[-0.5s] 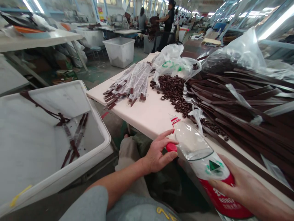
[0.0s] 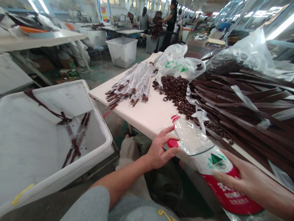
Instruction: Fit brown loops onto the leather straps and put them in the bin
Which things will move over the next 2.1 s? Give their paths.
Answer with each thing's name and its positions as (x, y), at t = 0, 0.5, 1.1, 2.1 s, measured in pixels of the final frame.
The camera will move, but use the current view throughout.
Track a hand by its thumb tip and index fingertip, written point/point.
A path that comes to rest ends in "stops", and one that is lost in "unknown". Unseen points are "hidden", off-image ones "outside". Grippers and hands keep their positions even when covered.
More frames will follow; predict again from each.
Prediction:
clear water bottle with red label: (212, 166) (210, 159) (211, 162) hidden
red bottle cap: (173, 144) (172, 142) (172, 144) (169, 133)
left hand: (180, 150)/(180, 141) (179, 148)/(179, 140) (179, 151)/(179, 142) (172, 135)/(179, 129)

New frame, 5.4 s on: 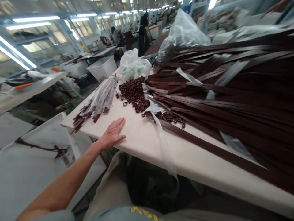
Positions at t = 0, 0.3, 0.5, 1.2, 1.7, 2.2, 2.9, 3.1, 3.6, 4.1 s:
brown leather strap: (225, 155) (225, 155) (251, 168) (257, 166) outside outside outside outside outside outside
left hand: (127, 136)/(126, 121) (128, 136)/(126, 121) (129, 135)/(127, 121) (117, 123)/(116, 118) (136, 168)/(148, 166) (156, 187)/(164, 178) (145, 176)/(152, 168) (149, 180)/(156, 170) (149, 157)/(147, 161) (164, 170)/(161, 171)

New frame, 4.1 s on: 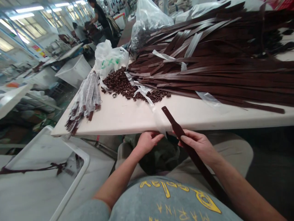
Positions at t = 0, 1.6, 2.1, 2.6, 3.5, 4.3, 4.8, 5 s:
brown leather strap: (197, 160) (195, 169) (187, 163) (180, 157) (185, 156) (178, 157) (176, 148) (176, 154)
clear plastic sleeve: (158, 118) (162, 127) (164, 128) (163, 138) (170, 135) (169, 143) (163, 135) (166, 142)
left hand: (163, 134)/(162, 137) (178, 150)/(175, 149) (179, 153)/(178, 151) (168, 138)/(173, 137) (165, 135)/(174, 132) (175, 146)/(177, 142) (178, 149)/(179, 143) (155, 131)/(161, 128)
right hand: (179, 136)/(175, 134) (186, 162)/(185, 168) unknown

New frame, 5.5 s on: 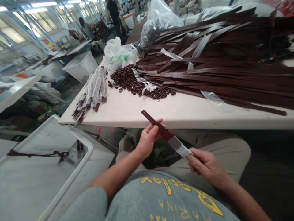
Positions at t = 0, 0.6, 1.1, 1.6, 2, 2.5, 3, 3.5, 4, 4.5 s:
brown leather strap: (184, 152) (208, 162) (203, 154) (212, 158) (209, 156) (217, 151) (223, 148) (228, 151) (241, 154) (230, 155)
clear plastic sleeve: (181, 149) (206, 162) (205, 156) (228, 168) (224, 164) (231, 157) (231, 153) (237, 156) (251, 161) (245, 163)
small brown loop: hidden hidden hidden hidden hidden hidden hidden (160, 95) (168, 110) (174, 129)
left hand: (158, 126)/(162, 122) (160, 132)/(157, 130) (174, 138)/(170, 136) (170, 134)/(167, 138) (171, 133)/(169, 138) (177, 142)/(179, 137) (165, 103)/(165, 105) (156, 95)/(161, 95) (171, 113)/(169, 107) (176, 136)/(174, 129)
right hand: (186, 156)/(191, 166) (222, 172)/(233, 186) (208, 155)/(204, 140) (177, 141)/(176, 137) (175, 140)/(173, 138) (181, 141)/(179, 139) (189, 137)/(187, 135) (193, 135)/(191, 133) (197, 128)/(196, 128) (184, 135)/(181, 136)

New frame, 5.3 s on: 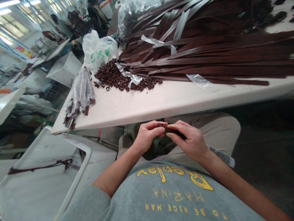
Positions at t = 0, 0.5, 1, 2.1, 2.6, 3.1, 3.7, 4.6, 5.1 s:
brown leather strap: (210, 150) (167, 133) (171, 135) (165, 133) (237, 102) (230, 140) (186, 150) (207, 150) (209, 146)
clear plastic sleeve: (222, 157) hidden hidden hidden hidden (235, 139) (190, 151) (217, 153) (215, 147)
small brown loop: (162, 127) (158, 127) (158, 128) (168, 133) (204, 149) hidden hidden hidden hidden
left hand: (166, 130)/(166, 125) (160, 129)/(161, 126) (157, 129)/(159, 126) (168, 136)/(169, 131) (220, 164)/(216, 129) (168, 143)/(170, 142) (166, 144)/(170, 144) (170, 139)/(167, 147) unknown
right hand: (169, 133)/(167, 129) (169, 136)/(171, 141) (170, 139)/(168, 136) (168, 137)/(171, 142) unknown

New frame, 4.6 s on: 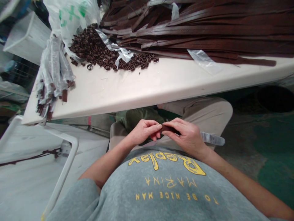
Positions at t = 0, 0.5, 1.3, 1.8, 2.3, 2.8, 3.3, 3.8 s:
brown leather strap: (203, 137) (204, 132) (194, 117) (198, 119) (225, 124) (209, 129) (203, 128) (166, 118)
clear plastic sleeve: (213, 139) (210, 133) (226, 123) (228, 128) (236, 129) (223, 134) (220, 135) (225, 140)
small brown loop: hidden hidden hidden (145, 60) (147, 96) (153, 112) (157, 115) (154, 115)
right hand: (164, 130)/(163, 127) (170, 128)/(167, 129) (182, 116)/(179, 117) (184, 115)/(182, 115) (175, 107)/(174, 108) (164, 116)/(162, 120) (160, 117)/(159, 120) (164, 119)/(163, 122)

